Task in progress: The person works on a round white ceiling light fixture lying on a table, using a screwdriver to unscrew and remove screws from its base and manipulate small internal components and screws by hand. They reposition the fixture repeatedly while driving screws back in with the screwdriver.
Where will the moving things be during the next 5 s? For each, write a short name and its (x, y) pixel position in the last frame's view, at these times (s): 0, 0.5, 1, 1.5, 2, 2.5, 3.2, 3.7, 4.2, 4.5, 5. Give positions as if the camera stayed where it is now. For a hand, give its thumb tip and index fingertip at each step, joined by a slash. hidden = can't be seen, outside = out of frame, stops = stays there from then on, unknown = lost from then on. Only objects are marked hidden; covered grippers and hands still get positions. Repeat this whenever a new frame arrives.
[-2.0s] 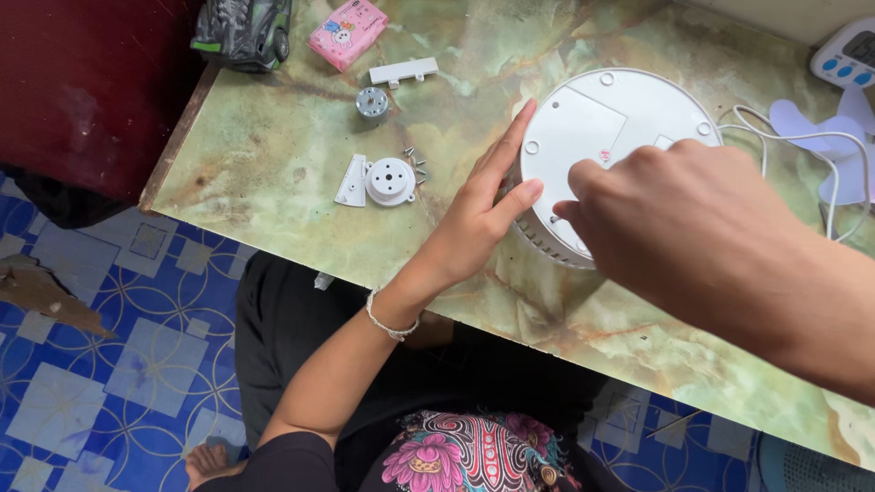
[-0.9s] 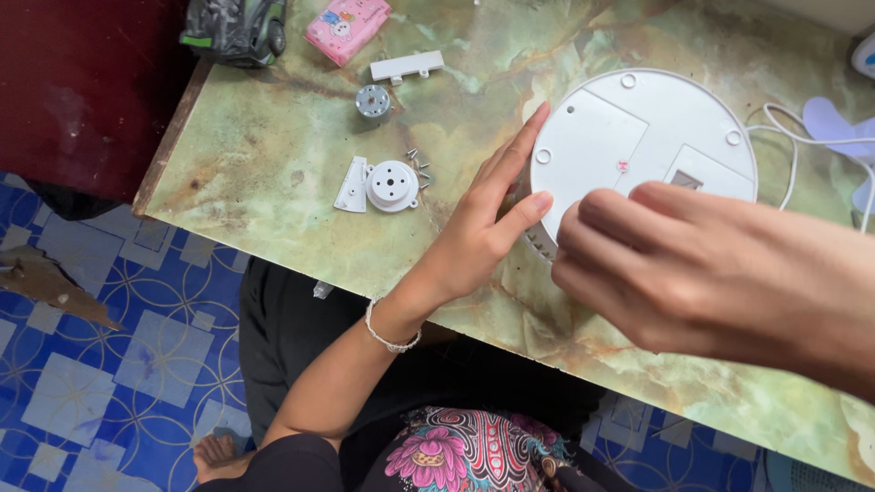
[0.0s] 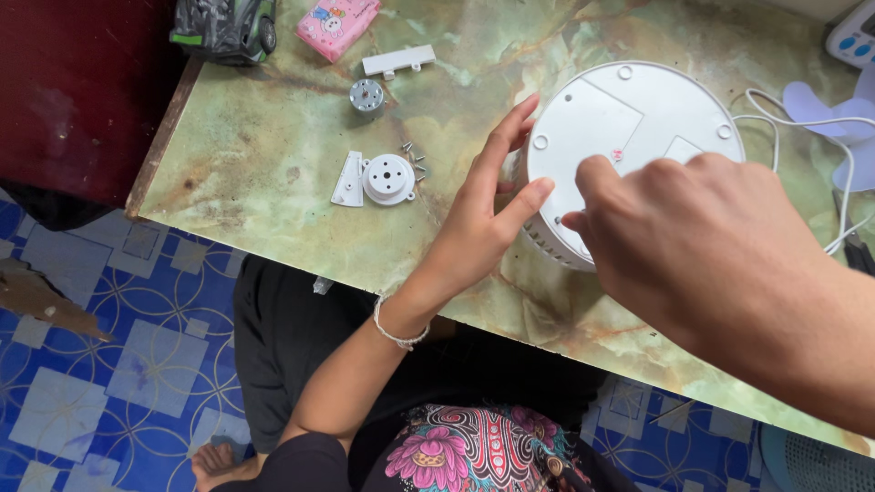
round white plastic fixture base: (634, 167) (603, 152) (597, 149) (575, 128) (626, 157) (623, 165) (621, 167) (619, 164) (609, 178) (603, 175) (606, 171)
black-handled screwdriver: (569, 219) (590, 243) (666, 235) (639, 210) (620, 198) (554, 215) hidden hidden (549, 229) (591, 208) (577, 222)
left hand: (548, 186)/(533, 99) (552, 239)/(487, 160) (560, 276)/(486, 193) (522, 200)/(459, 120) (533, 177)/(535, 85) (528, 176)/(537, 90) (528, 175)/(534, 92) (528, 163)/(525, 87) (531, 183)/(510, 101) (527, 186)/(506, 108) (525, 185)/(504, 108)
right hand: (580, 228)/(633, 211) (599, 251)/(655, 248) (642, 239)/(706, 250) (648, 238)/(676, 206) (657, 227)/(606, 189) (628, 221)/(576, 196) (621, 235)/(597, 214) (585, 239)/(611, 226) (567, 229)/(626, 228) (605, 236)/(610, 202) (601, 253)/(557, 219)

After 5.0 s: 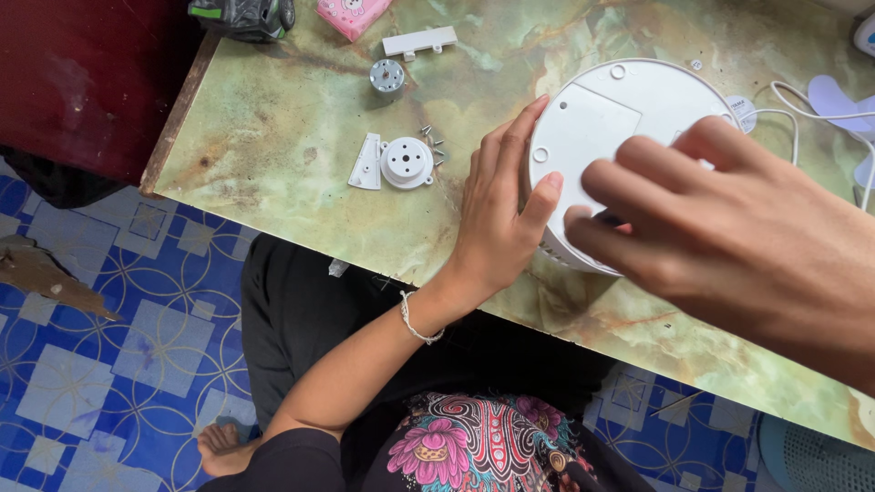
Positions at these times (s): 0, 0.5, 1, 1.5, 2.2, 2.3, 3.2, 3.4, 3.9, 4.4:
round white plastic fixture base: (638, 167) (636, 165) (624, 174) (608, 173) (613, 168) (613, 161) (631, 149) (635, 143) (647, 138) (651, 148)
black-handled screwdriver: (610, 217) (628, 214) (647, 210) (667, 206) (672, 278) (656, 265) (676, 217) (683, 232) (650, 248) (753, 265)
left hand: (555, 179)/(535, 101) (547, 172)/(536, 104) (536, 170)/(532, 95) (521, 190)/(501, 115) (566, 256)/(583, 233) (568, 254)/(590, 220) (589, 244)/(648, 172) (586, 201)/(632, 161) (442, 155)/(443, 146) (440, 152)/(436, 151)
right hand: (634, 249)/(589, 215) (651, 250)/(638, 223) (595, 262)/(614, 253) (666, 246)/(705, 209) (636, 263)/(679, 259) (633, 267)/(669, 256) (621, 250)/(672, 215) (630, 247)/(685, 219) (600, 242)/(655, 228) (668, 246)/(732, 243)

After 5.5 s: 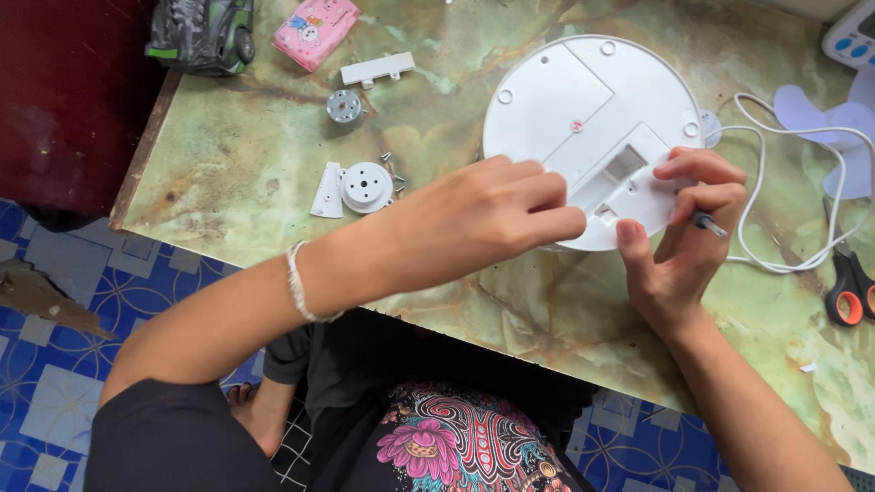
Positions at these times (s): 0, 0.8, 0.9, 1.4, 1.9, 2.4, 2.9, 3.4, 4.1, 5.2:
black-handled screwdriver: (704, 221) (693, 214) (694, 213) (693, 215) (701, 216) (677, 212) (648, 202) (634, 212) (628, 210) (638, 203)
left hand: (535, 236)/(553, 226) (540, 233)/(567, 224) (543, 234)/(562, 226) (543, 240)/(567, 228) (524, 234)/(543, 221) (532, 236)/(543, 229) (540, 238)/(549, 221) (537, 238)/(548, 223) (557, 232)/(563, 210) (599, 241)/(591, 210)
right hand: (620, 220)/(679, 208) (614, 216)/(671, 208) (613, 213)/(671, 207) (613, 215)/(673, 205) (670, 240)/(677, 207) (691, 216)/(699, 185) (631, 222)/(682, 170) (596, 215)/(664, 174) (580, 205)/(633, 188) (596, 199)/(647, 172)

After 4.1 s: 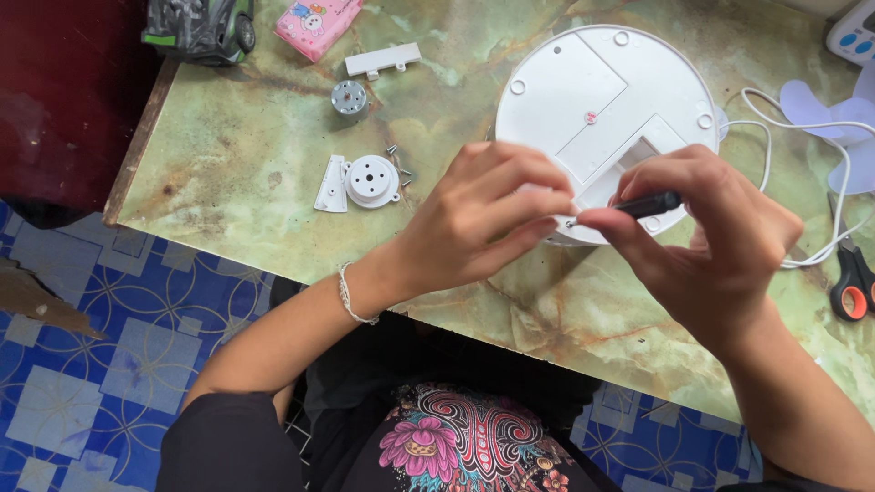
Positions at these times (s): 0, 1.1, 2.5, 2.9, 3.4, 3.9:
black-handled screwdriver: (634, 208) (645, 201) (626, 220) (619, 220) stops
left hand: (561, 230)/(567, 208) (604, 239)/(597, 209) (601, 255)/(598, 214) (592, 239)/(595, 219) (603, 244)/(596, 216) (598, 252)/(602, 214)
right hand: (585, 203)/(640, 185) (601, 197)/(655, 169) (581, 226)/(656, 196) (615, 211)/(636, 198) (588, 229)/(654, 179) (588, 213)/(644, 187)

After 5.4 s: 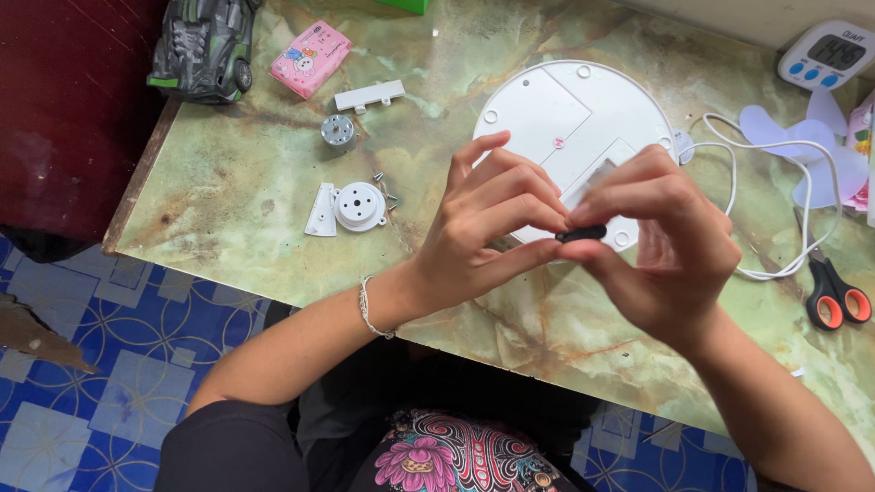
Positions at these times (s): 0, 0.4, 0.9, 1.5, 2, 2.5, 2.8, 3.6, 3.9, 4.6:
black-handled screwdriver: (578, 234) (572, 222) (577, 218) (588, 203) (591, 200) (553, 237) (558, 232) (565, 225) (583, 225) (554, 232)
left hand: (570, 250)/(560, 233) (566, 247)/(561, 225) (575, 248)/(573, 218) (570, 237)/(578, 212) (568, 235)/(565, 214) (561, 256)/(579, 156) (538, 263)/(556, 139) (528, 265)/(557, 141) stops
right hand: (557, 248)/(593, 203) (574, 217)/(594, 189) (567, 215)/(603, 182) (564, 208)/(604, 181) (548, 204)/(600, 170) (583, 261)/(552, 216) (626, 255)/(572, 200) (588, 227)/(649, 227) (643, 279)/(571, 228) (575, 238)/(631, 237)

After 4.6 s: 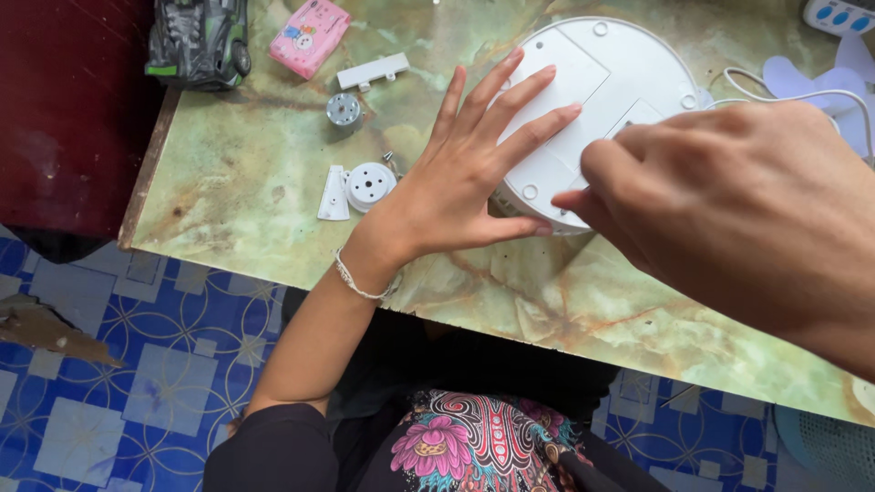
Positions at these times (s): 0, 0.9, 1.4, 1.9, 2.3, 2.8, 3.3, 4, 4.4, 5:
round white plastic fixture base: (595, 124) (596, 123) (595, 129) (601, 122) (607, 121) (607, 124) (612, 125) (606, 135) (597, 154) (602, 146)
black-handled screwdriver: (571, 206) (569, 209) (571, 211) (620, 194) (602, 208) hidden hidden (585, 218) hidden hidden
left hand: (543, 237)/(576, 110) (545, 243)/(574, 113) (547, 242)/(574, 118) (553, 228)/(573, 109) (553, 228)/(576, 112) (561, 233)/(558, 85) (562, 233)/(550, 84) (561, 235)/(546, 88) (561, 251)/(536, 108) (563, 253)/(532, 115)
right hand: (595, 211)/(655, 206) (655, 225)/(625, 187) (640, 218)/(630, 185) (693, 224)/(631, 184) (668, 234)/(611, 210) (631, 226)/(594, 192) (654, 225)/(599, 187) (619, 225)/(670, 228) (649, 243)/(608, 202) (634, 271)/(615, 222)

